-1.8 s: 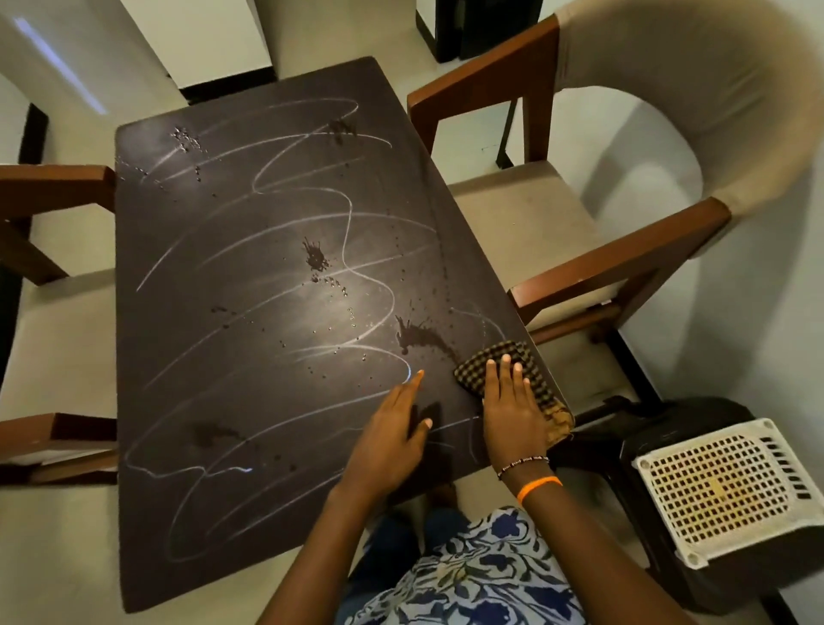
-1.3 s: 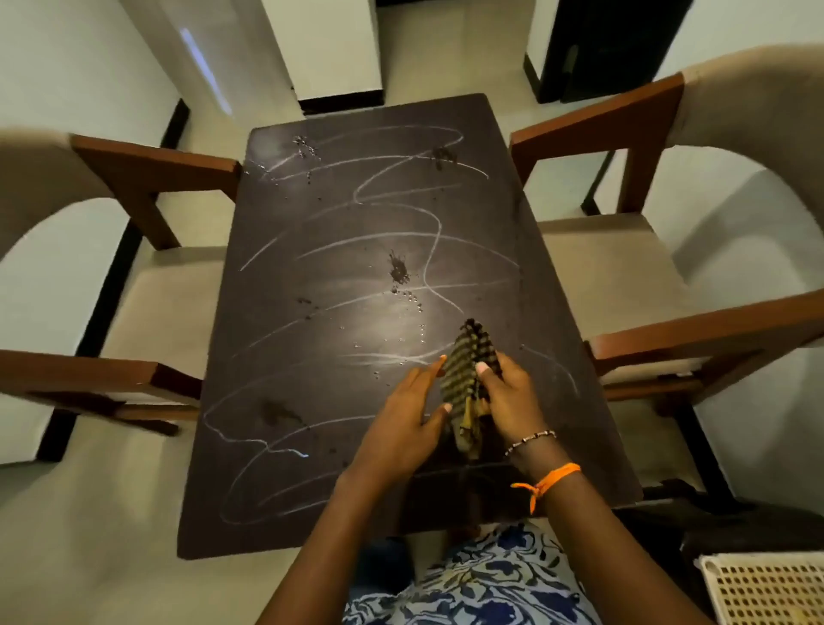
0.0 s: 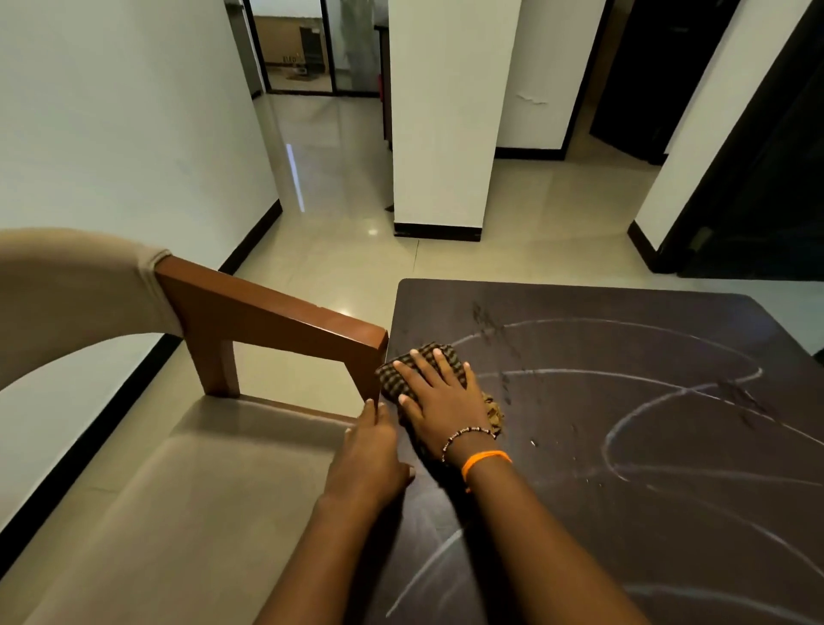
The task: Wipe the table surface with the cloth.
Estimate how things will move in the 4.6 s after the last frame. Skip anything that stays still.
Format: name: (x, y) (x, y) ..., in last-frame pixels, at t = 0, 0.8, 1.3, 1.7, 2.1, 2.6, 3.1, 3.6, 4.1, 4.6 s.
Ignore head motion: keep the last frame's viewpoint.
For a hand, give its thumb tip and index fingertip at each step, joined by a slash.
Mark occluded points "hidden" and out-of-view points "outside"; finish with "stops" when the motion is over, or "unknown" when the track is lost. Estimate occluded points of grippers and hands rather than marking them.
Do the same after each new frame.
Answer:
checkered yellow and black cloth: (438, 384) (438, 339) (534, 328) (442, 311) (470, 299) (445, 348) (548, 369) (500, 386) (447, 384) (673, 412)
left hand: (415, 466)/(392, 399) (423, 450)/(392, 391) (437, 432)/(400, 359) (438, 437)/(403, 384) (440, 440)/(400, 373) (440, 434)/(390, 361) (436, 483)/(383, 397) (437, 484)/(377, 395) (437, 482)/(381, 394) (576, 483)/(515, 391)
right hand: (403, 391)/(398, 355) (401, 342)/(397, 312) (502, 315)/(506, 290) (416, 307)/(407, 284) (440, 290)/(440, 267) (409, 357)/(391, 328) (513, 362)/(520, 331) (481, 392)/(462, 357) (418, 387)/(410, 350) (624, 413)/(605, 372)

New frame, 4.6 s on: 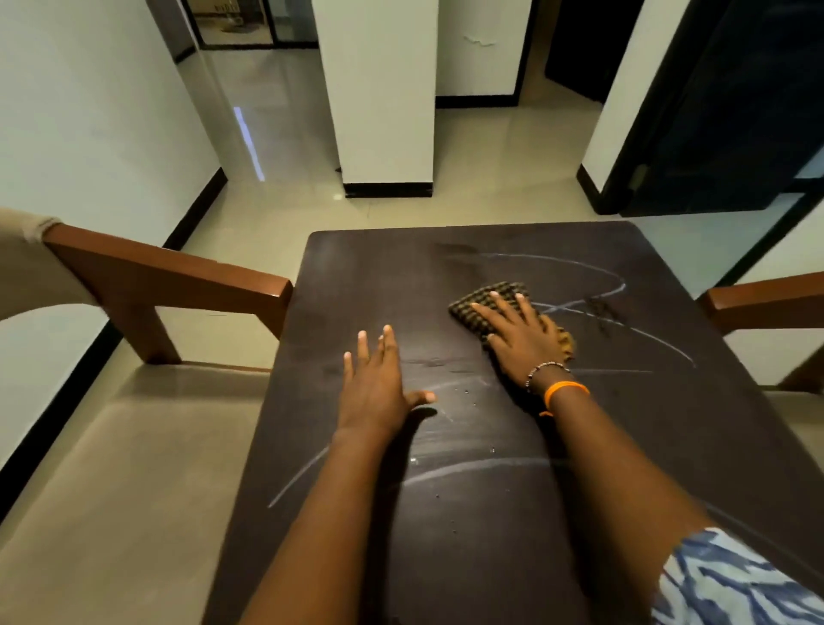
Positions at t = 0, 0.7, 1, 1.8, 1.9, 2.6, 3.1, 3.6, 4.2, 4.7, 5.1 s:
checkered yellow and black cloth: (510, 321) (466, 310) (610, 292) (532, 258) (587, 254) (482, 240) (557, 249) (655, 286) (606, 333) (559, 364) (718, 374)
left hand: (435, 389)/(386, 320) (471, 397)/(436, 314) (503, 353)/(454, 288) (492, 353)/(451, 299) (489, 355)/(449, 299) (489, 353)/(452, 297) (490, 356)/(454, 299) (495, 352)/(460, 292) (540, 442)/(498, 342) (535, 439)/(501, 347) (532, 446)/(496, 348)
right hand: (491, 331)/(477, 298) (445, 324)/(428, 294) (588, 293)/(579, 265) (516, 260)/(503, 237) (566, 252)/(559, 229) (465, 242)/(453, 222) (529, 250)/(527, 224) (623, 282)/(627, 256) (584, 342)/(572, 307) (533, 379)/(519, 338) (688, 376)/(685, 337)

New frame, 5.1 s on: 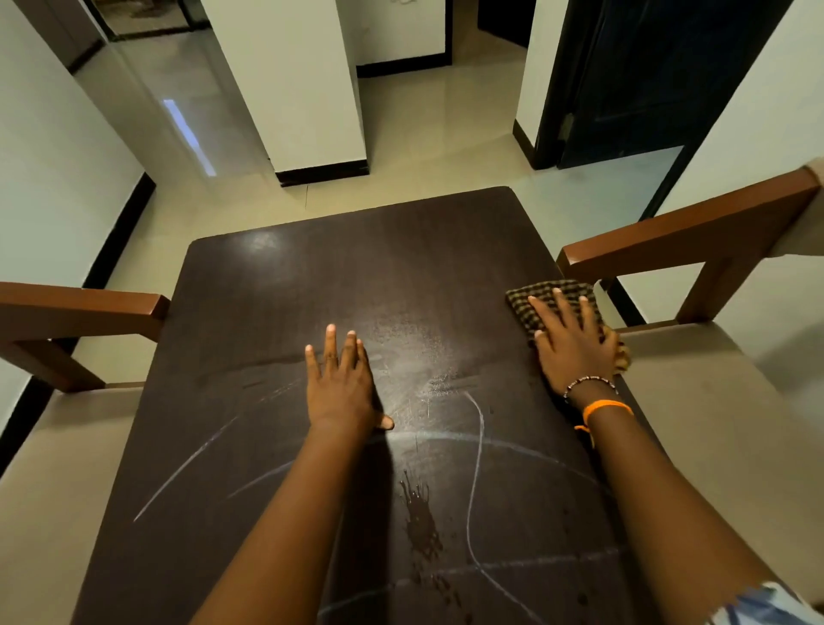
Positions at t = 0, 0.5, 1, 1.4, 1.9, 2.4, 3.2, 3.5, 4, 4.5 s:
checkered yellow and black cloth: (565, 323) (398, 355) (368, 357) (250, 385) (235, 358) (341, 351) (335, 400) (246, 439) (285, 457) (170, 392)
left hand: (393, 417)/(354, 331) (358, 433)/(307, 366) (230, 452)/(175, 402) (120, 486)/(122, 454) (107, 465)/(127, 467) (113, 484)/(134, 462) (103, 552)/(123, 508) (110, 552)/(127, 506) (101, 556)/(118, 523) (104, 555)/(117, 524)
right hand: (540, 328)/(538, 293) (373, 376)/(367, 346) (334, 366)/(343, 325) (225, 410)/(222, 369) (202, 372)/(210, 334) (319, 361)/(321, 324) (315, 413)/(317, 369) (218, 456)/(223, 405) (254, 476)/(267, 423) (146, 414)/(135, 386)

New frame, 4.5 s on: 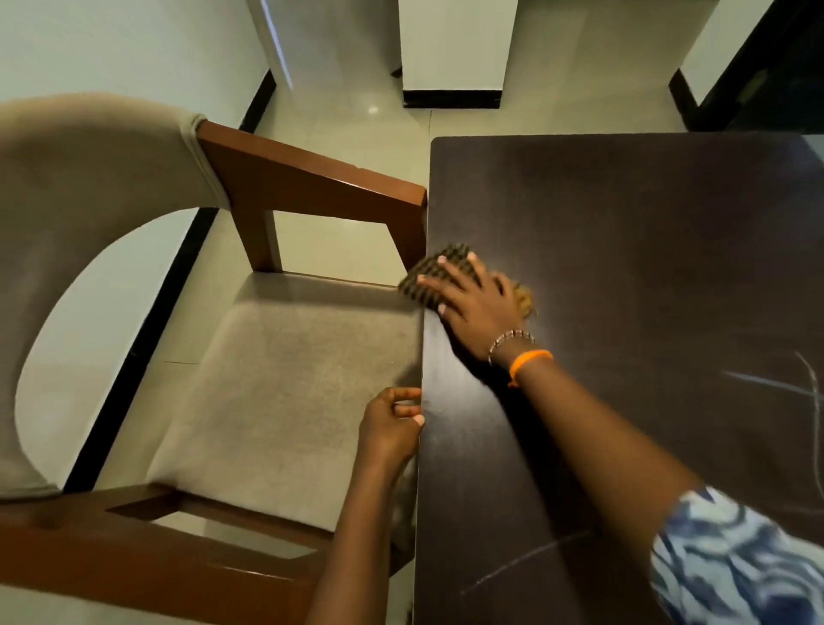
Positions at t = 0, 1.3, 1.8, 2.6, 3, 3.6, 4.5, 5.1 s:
checkered yellow and black cloth: (462, 287) (710, 354) (763, 356) (752, 368) outside outside outside (726, 355)
left hand: (415, 421)/(423, 397) (566, 437)/(529, 336) (687, 457)/(647, 349) (664, 450)/(655, 353) (670, 459)/(645, 348) (794, 475)/(767, 360) (797, 472)/(756, 364) (728, 523)/(672, 398)
right hand: (440, 303)/(424, 275) (665, 356)/(674, 311) (732, 372)/(721, 327) (734, 395)/(699, 352) outside outside outside (691, 381)/(684, 326)

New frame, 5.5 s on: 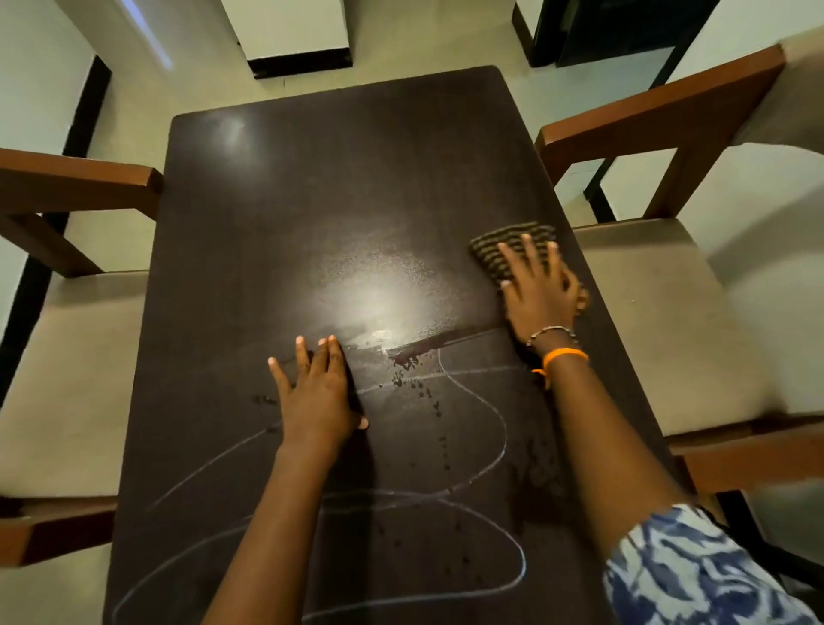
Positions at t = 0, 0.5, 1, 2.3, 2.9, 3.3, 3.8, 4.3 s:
checkered yellow and black cloth: (528, 267) (381, 338) (577, 323) (388, 373) (232, 415) (389, 364) (170, 417) (353, 341)
left hand: (365, 414)/(329, 330) (369, 411)/(325, 316) (366, 416)/(321, 318) (288, 452)/(230, 372) (162, 476)/(120, 420) (135, 468)/(126, 433) (109, 474)/(125, 435) (111, 459)/(125, 433)
right hand: (508, 283)/(506, 242) (358, 372)/(343, 330) (543, 331)/(556, 286) (373, 412)/(380, 371) (193, 450)/(203, 393) (367, 376)/(375, 329) (136, 461)/(137, 414) (320, 348)/(334, 304)

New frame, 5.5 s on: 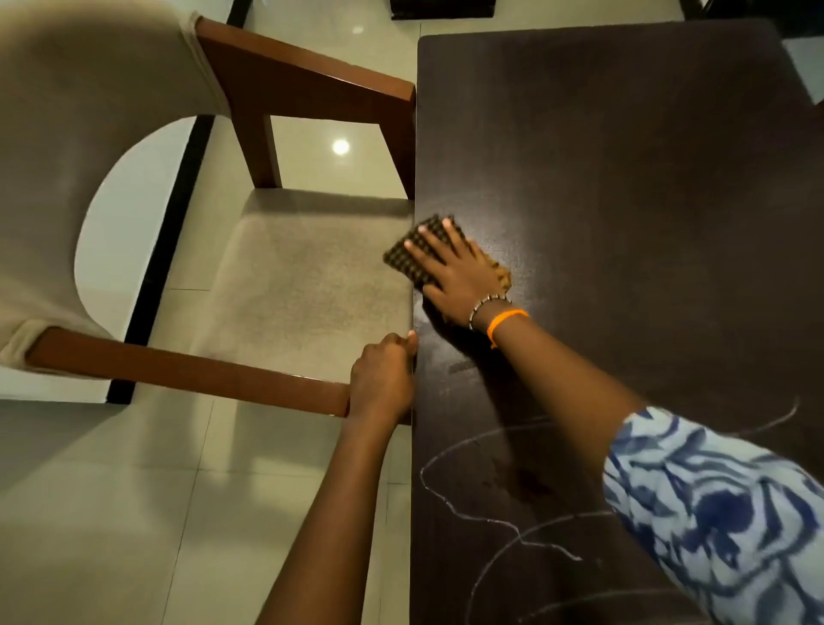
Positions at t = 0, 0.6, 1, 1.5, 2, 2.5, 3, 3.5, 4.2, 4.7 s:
checkered yellow and black cloth: (445, 262) (594, 351) (466, 394) (670, 416) (435, 455) (626, 467) (562, 502) (466, 531) (705, 537) (668, 537)
left hand: (401, 358)/(410, 340) (407, 454)/(408, 421) (409, 452)/(407, 425) (409, 497)/(406, 453) (398, 537)/(398, 495) (407, 540)/(405, 500) (407, 571)/(403, 531) (401, 568)/(400, 530) (429, 572)/(415, 515) (552, 533)/(559, 480)
right hand: (424, 282)/(411, 241) (575, 369)/(566, 318) (442, 422)/(438, 368) (641, 421)/(648, 367) (416, 485)/(396, 431) (587, 466)/(608, 410) (541, 533)/(528, 460) (432, 564)/(432, 497) (651, 529)/(686, 477) (646, 582)/(624, 502)

